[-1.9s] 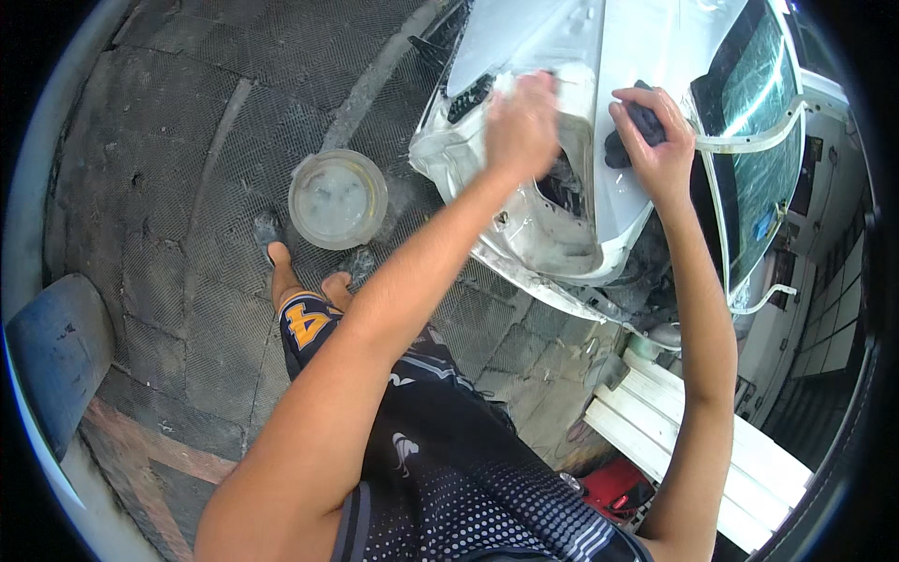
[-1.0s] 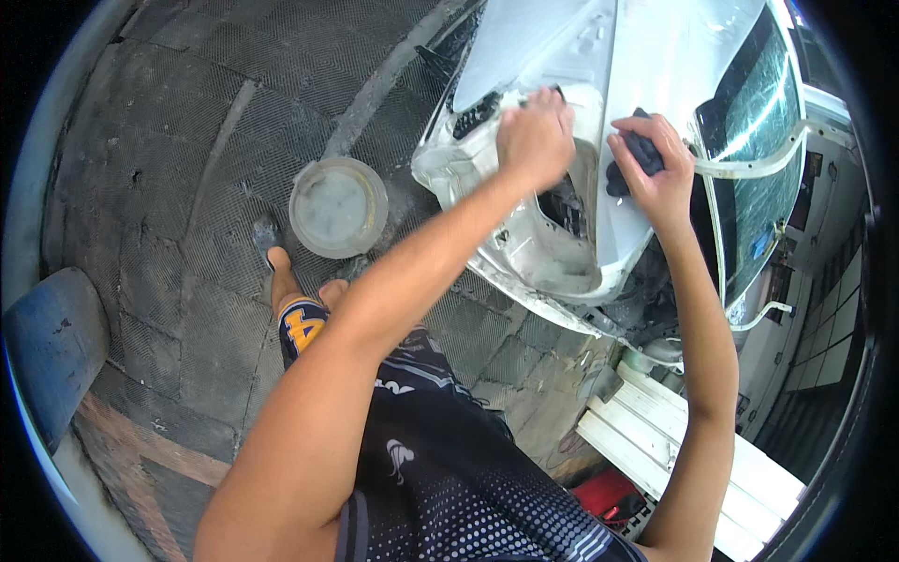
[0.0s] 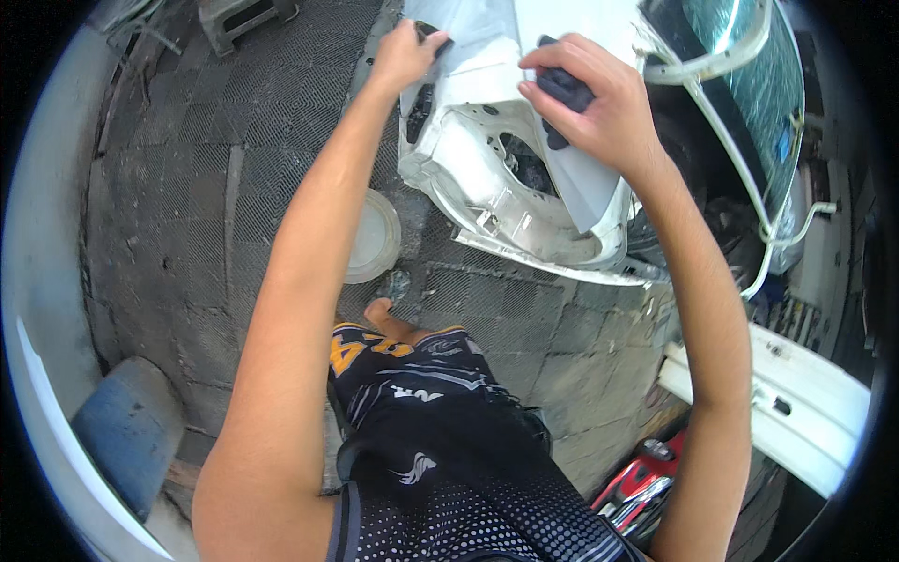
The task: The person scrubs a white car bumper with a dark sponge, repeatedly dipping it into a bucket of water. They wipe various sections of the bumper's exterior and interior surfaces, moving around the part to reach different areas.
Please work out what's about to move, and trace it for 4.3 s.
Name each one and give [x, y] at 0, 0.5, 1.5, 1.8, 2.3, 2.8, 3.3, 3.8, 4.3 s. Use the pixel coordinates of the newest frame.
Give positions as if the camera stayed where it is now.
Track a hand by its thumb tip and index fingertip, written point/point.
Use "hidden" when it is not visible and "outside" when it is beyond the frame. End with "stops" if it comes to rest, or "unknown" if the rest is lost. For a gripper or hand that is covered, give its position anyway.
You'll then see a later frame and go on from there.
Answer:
dark crumpled cloth: [562, 90] [559, 87] [525, 94] [486, 68] [438, 41] [566, 99] [555, 84] [411, 230] [368, 244]
flat black sanding pad: [433, 38] [433, 36] [421, 64] [440, 66] [439, 49] [438, 35] [418, 62] [335, 238] [351, 234]
left hand: [449, 34]/[420, 36] [443, 40]/[430, 34] [431, 66]/[417, 53] [439, 62]/[435, 50] [432, 61]/[431, 51] [448, 40]/[434, 31] [417, 70]/[407, 56] [332, 232]/[331, 228] [348, 228]/[345, 233]
right hand: [531, 92]/[534, 68] [539, 92]/[543, 70] [511, 98]/[520, 63] [451, 48]/[459, 51] [460, 53]/[460, 40] [555, 106]/[575, 88] [538, 99]/[560, 79] [399, 246]/[405, 211] [362, 254]/[371, 237]

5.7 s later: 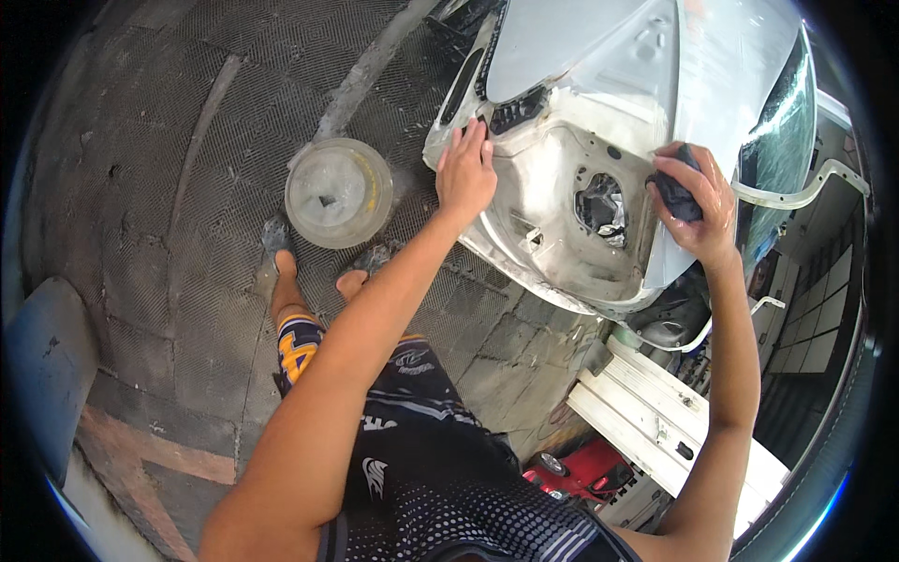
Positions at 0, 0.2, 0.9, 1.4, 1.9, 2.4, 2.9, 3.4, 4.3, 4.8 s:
dark crumpled cloth: [678, 187] [673, 169] [672, 165] [681, 187] [682, 192] [686, 196] [685, 194] [683, 196] [685, 189] [688, 197]
flat black sanding pad: [479, 126] [482, 130] [484, 154] [468, 115] [446, 133] [474, 125] [466, 120] [472, 135] [459, 101] [463, 110]
left hand: [484, 137]/[476, 120] [497, 144]/[490, 141] [486, 149]/[485, 136] [475, 135]/[470, 117] [438, 125]/[440, 120] [490, 117]/[472, 117] [484, 115]/[462, 117] [487, 131]/[467, 132] [476, 99]/[463, 99] [480, 108]/[463, 107]
right hand: [660, 188]/[660, 157] [654, 175]/[657, 146] [651, 172]/[654, 141] [668, 199]/[670, 163] [668, 200]/[672, 163] [670, 207]/[676, 170] [670, 201]/[676, 168] [670, 204]/[675, 169] [671, 195]/[676, 161] [673, 203]/[678, 168]

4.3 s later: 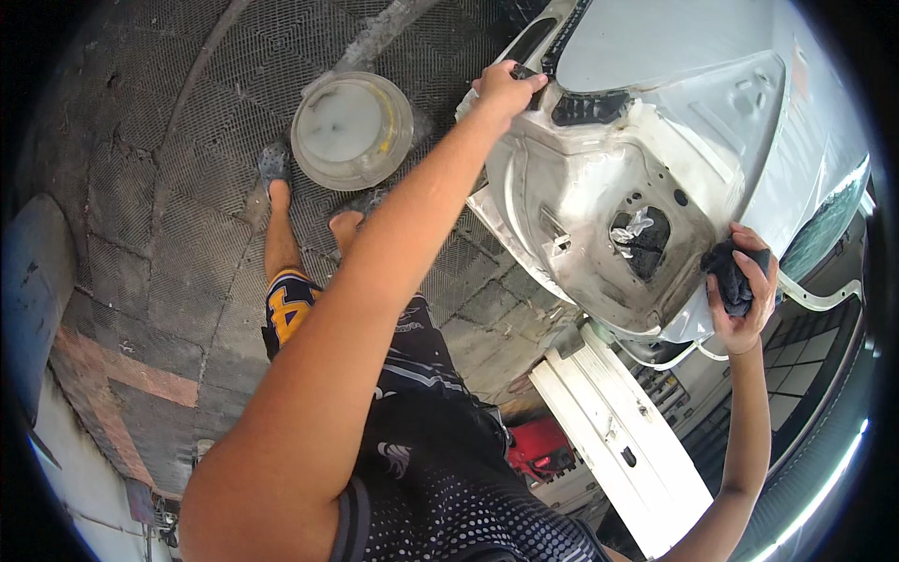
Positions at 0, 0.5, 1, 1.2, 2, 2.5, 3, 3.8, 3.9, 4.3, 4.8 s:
flat black sanding pad: [524, 76] [525, 86] [526, 89] [518, 107] [512, 84] [513, 105] [538, 103] [514, 98] [523, 93] [528, 68] [546, 110]
left hand: [544, 81]/[528, 75] [546, 92]/[525, 83] [547, 94]/[530, 86] [527, 102]/[512, 97] [534, 88]/[511, 79] [538, 108]/[510, 101] [549, 134]/[544, 106] [519, 119]/[521, 100] [525, 113]/[529, 91] [537, 83]/[537, 70] [548, 139]/[549, 119]

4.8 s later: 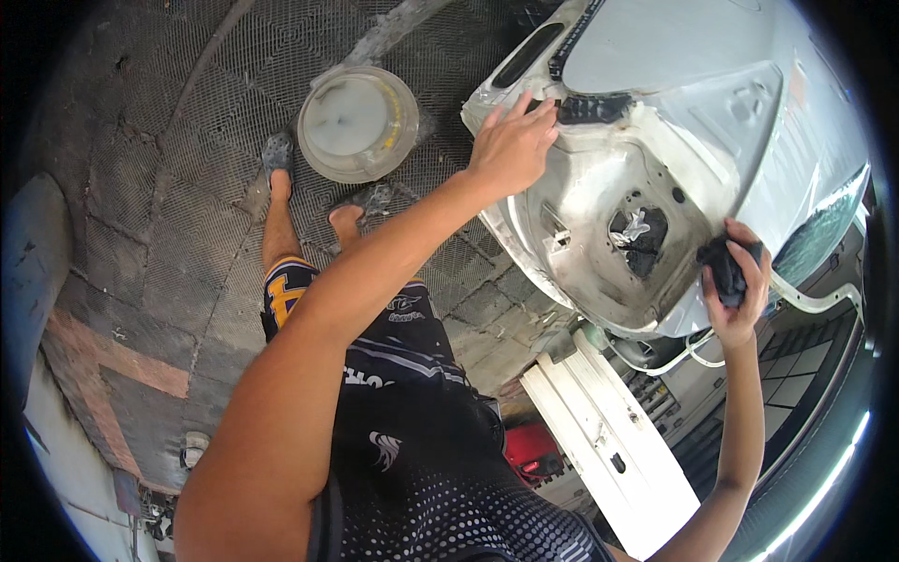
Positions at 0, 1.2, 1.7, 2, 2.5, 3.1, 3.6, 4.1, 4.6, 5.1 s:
dark crumpled cloth: [728, 268] [720, 253] [721, 245] [727, 254] [727, 255] [728, 248] [730, 257] stops
flat black sanding pad: [548, 107] [571, 139] [561, 174] [547, 146] [560, 128] [530, 116] [549, 117] [533, 118] [546, 113] [559, 125]
left hand: [549, 135]/[551, 116] [587, 163]/[592, 137] [550, 199]/[580, 179] [536, 172]/[554, 144] [564, 129]/[542, 126] [580, 116]/[523, 105] [570, 104]/[525, 105] [553, 113]/[513, 110] [577, 126]/[537, 102] [567, 131]/[538, 104]

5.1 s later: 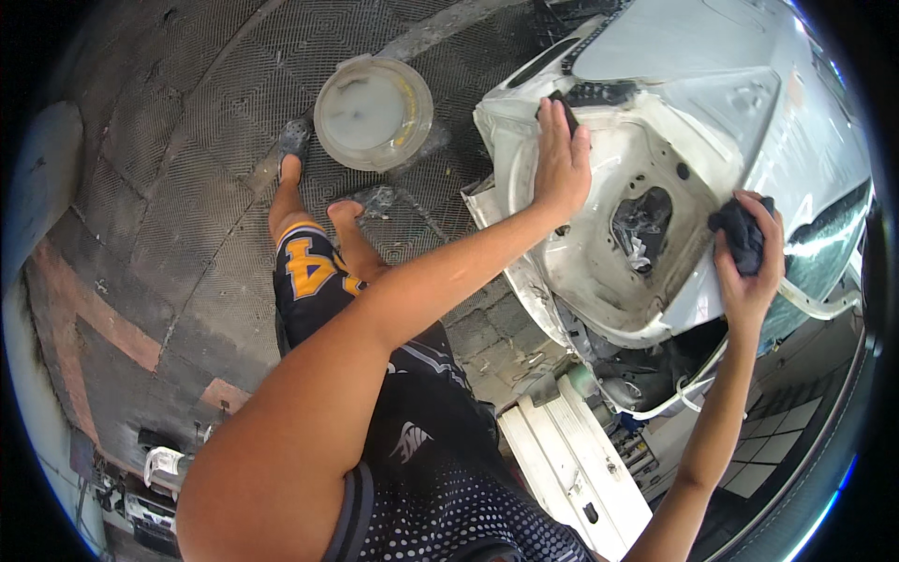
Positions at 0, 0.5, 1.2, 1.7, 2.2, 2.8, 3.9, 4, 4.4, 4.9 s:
dark crumpled cloth: [742, 233] [740, 258] [730, 271] [733, 273] [731, 276] [731, 281] [738, 290] stops
flat black sanding pad: [565, 114] [549, 119] [544, 125] [543, 103] [550, 109] [555, 115] [493, 94] [501, 113] [493, 106] [494, 105]
left hand: [571, 116]/[545, 96] [543, 107]/[538, 93] [551, 155]/[563, 110] [562, 101]/[547, 94] [561, 110]/[548, 100] [564, 126]/[552, 110] [495, 103]/[496, 100] [498, 114]/[501, 109] [493, 117]/[495, 110] [507, 98]/[501, 102]
right hand: [728, 236]/[745, 196] [724, 260]/[745, 219] [712, 276]/[738, 239] [714, 278]/[740, 244] [713, 280]/[739, 247] [712, 284]/[739, 251] [723, 293]/[754, 268] [720, 299]/[750, 275] [715, 298]/[746, 273] [709, 297]/[741, 270]

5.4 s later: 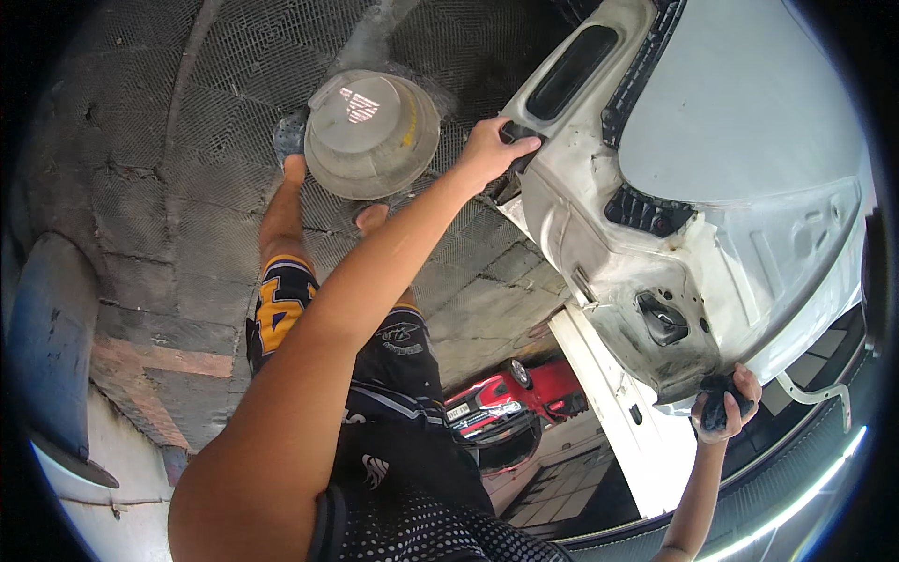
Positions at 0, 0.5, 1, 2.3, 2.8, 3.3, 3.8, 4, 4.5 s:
flat black sanding pad: [521, 142] [536, 131] [534, 143] [575, 106] [555, 121] [578, 104] [601, 87] [582, 147] [587, 153]
left hand: [551, 137]/[542, 126] [553, 133]/[545, 122] [560, 141]/[550, 133] [592, 107]/[571, 103] [565, 108]/[544, 83] [644, 24]/[638, 29] [590, 123]/[593, 94] [584, 172]/[586, 129] [586, 158]/[589, 144]
right hand: [705, 389]/[729, 399] [708, 388]/[732, 396] [705, 391]/[729, 399] [700, 398]/[726, 405] [694, 396]/[724, 407] [685, 406]/[718, 411] [688, 403]/[725, 405] [696, 398]/[725, 404] [704, 383]/[728, 390]

